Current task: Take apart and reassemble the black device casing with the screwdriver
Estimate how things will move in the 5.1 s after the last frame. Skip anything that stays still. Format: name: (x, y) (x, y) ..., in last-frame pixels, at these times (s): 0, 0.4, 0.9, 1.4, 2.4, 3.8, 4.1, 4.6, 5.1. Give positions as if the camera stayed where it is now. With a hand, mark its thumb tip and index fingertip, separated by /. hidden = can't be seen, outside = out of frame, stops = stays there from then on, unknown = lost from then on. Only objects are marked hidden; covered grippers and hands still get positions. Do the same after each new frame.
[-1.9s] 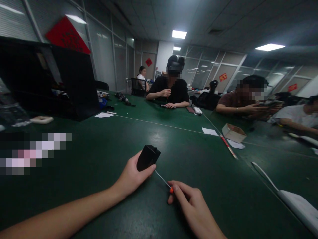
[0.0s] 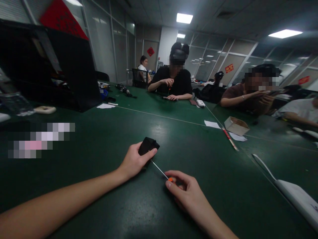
black device casing with circuit board: (149, 147) (149, 147) (151, 149) (152, 150) (153, 150) (152, 152) (154, 162) stops
orange and black screwdriver: (170, 179) (176, 174) (171, 178) (173, 179) (172, 173) (182, 163) (180, 164) (177, 168) (179, 169)
left hand: (157, 150)/(151, 154) (157, 150)/(151, 154) (160, 155)/(156, 154) (160, 156)/(156, 154) (159, 155)/(155, 149) (157, 154)/(156, 150) (155, 167)/(160, 159) (155, 163)/(160, 158) (157, 171)/(159, 161)
right hand: (165, 178)/(162, 175) (170, 175)/(167, 171) (166, 178)/(161, 175) (166, 180)/(163, 175) (174, 179)/(167, 170) (188, 172)/(180, 160) (186, 173)/(179, 161) (183, 176)/(176, 166) (189, 175)/(179, 167)

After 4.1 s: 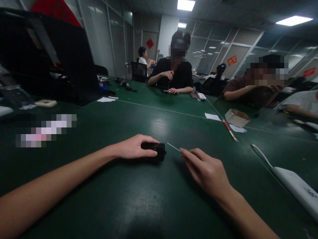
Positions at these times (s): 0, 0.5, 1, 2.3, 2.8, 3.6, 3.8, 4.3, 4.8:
black device casing with circuit board: (156, 150) (155, 153) (155, 153) (155, 153) (154, 152) (156, 153) (155, 154) (163, 163) (161, 163)
orange and black screwdriver: (181, 152) (178, 156) (180, 156) (178, 160) (181, 165) (175, 165) (172, 164) hidden hidden
left hand: (157, 154)/(162, 148) (157, 151)/(162, 147) (159, 158)/(161, 150) (161, 164)/(161, 151) (160, 164)/(162, 150) (162, 163)/(162, 152) (161, 164)/(162, 151) (165, 176)/(170, 156) (160, 170)/(162, 154)
right hand: (187, 160)/(180, 149) (184, 163)/(177, 154) (190, 162)/(180, 155) (191, 167)/(180, 158) (179, 165)/(174, 165) (178, 169)/(171, 167) (174, 171)/(168, 165) (179, 163)/(172, 156) (174, 162)/(167, 159)

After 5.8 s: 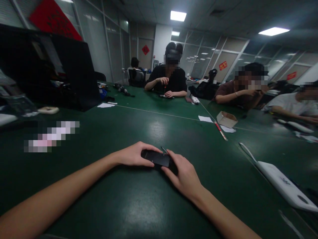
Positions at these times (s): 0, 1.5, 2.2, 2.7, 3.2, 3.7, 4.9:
black device casing with circuit board: (159, 161) (190, 152) (181, 152) (178, 150) (177, 149) (176, 150) (176, 156)
black casing cover plate: (156, 157) (160, 143) (163, 146) (164, 146) (167, 147) (168, 148) hidden
left hand: (154, 166)/(163, 153) (160, 145)/(166, 142) (164, 153)/(168, 148) (167, 157)/(170, 148) (169, 161)/(171, 147) (170, 164)/(171, 145) (167, 161)/(172, 149)
right hand: (163, 169)/(165, 151) (192, 139)/(181, 143) (185, 150)/(179, 142) (179, 152)/(184, 136) (176, 154)/(184, 136) (175, 155)/(183, 137) (180, 149)/(173, 147)

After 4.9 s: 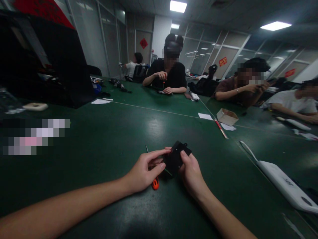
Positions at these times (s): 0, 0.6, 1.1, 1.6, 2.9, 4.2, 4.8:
black device casing with circuit board: (175, 158) (166, 167) (173, 158) (172, 156) (164, 159) (144, 131) (145, 130)
orange and black screwdriver: (155, 181) (155, 181) (155, 181) (155, 181) (155, 181) (151, 169) (168, 156)
left hand: (166, 163)/(171, 150) (168, 165)/(167, 151) (164, 164)/(167, 146) (161, 156)/(165, 150) (160, 154)/(160, 148) (154, 144)/(149, 134) (152, 143)/(148, 134)
right hand: (180, 150)/(172, 147) (171, 158)/(166, 152) (185, 148)/(178, 146) (182, 148)/(175, 147) (172, 159)/(169, 154) (147, 189)/(147, 173) (172, 159)/(165, 157)

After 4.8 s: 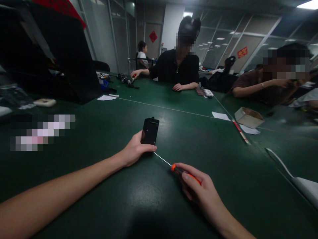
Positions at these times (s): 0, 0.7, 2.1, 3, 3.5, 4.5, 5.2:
black device casing with circuit board: (150, 131) (152, 134) (156, 138) (156, 138) (157, 140) stops
orange and black screwdriver: (176, 169) (179, 167) (179, 172) (180, 173) stops
left hand: (157, 147)/(154, 137) (159, 150)/(154, 140) (159, 153)/(157, 141) (159, 154)/(157, 143) (162, 148)/(159, 146) (162, 149)/(162, 143) (161, 151)/(162, 143)
right hand: (181, 170)/(173, 165) (181, 168)/(175, 163) (180, 166)/(174, 171) (175, 173)/(171, 167) (180, 173)/(174, 165) (175, 177)/(171, 167) (177, 174)/(173, 167)

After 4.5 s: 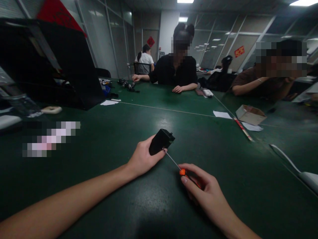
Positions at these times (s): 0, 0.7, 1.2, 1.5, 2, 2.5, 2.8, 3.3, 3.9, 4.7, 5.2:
black device casing with circuit board: (161, 141) (161, 142) (161, 143) (162, 143) (163, 145) (162, 145) (162, 144) (163, 145) (162, 145) (164, 146) (170, 162)
orange and black screwdriver: (183, 172) (184, 173) (184, 175) (184, 176) (184, 180) (184, 180) (184, 177) (184, 177) (188, 183) (195, 169) (200, 171)
left hand: (166, 150)/(165, 144) (165, 151)/(166, 144) (166, 152)/(166, 142) (166, 152)/(166, 141) (165, 154)/(166, 139) (165, 153)/(166, 139) (165, 153)/(166, 139) (165, 153)/(165, 139) (165, 153)/(164, 141) (165, 149)/(171, 148) (174, 176)/(172, 153)
right hand: (180, 176)/(176, 167) (183, 173)/(177, 167) (182, 178)/(177, 168) (182, 178)/(176, 167) (181, 178)/(175, 169) (182, 180)/(174, 168) (185, 182)/(174, 168) (183, 179)/(174, 168) (184, 172)/(175, 168) (181, 172)/(184, 170) (181, 176)/(189, 172)

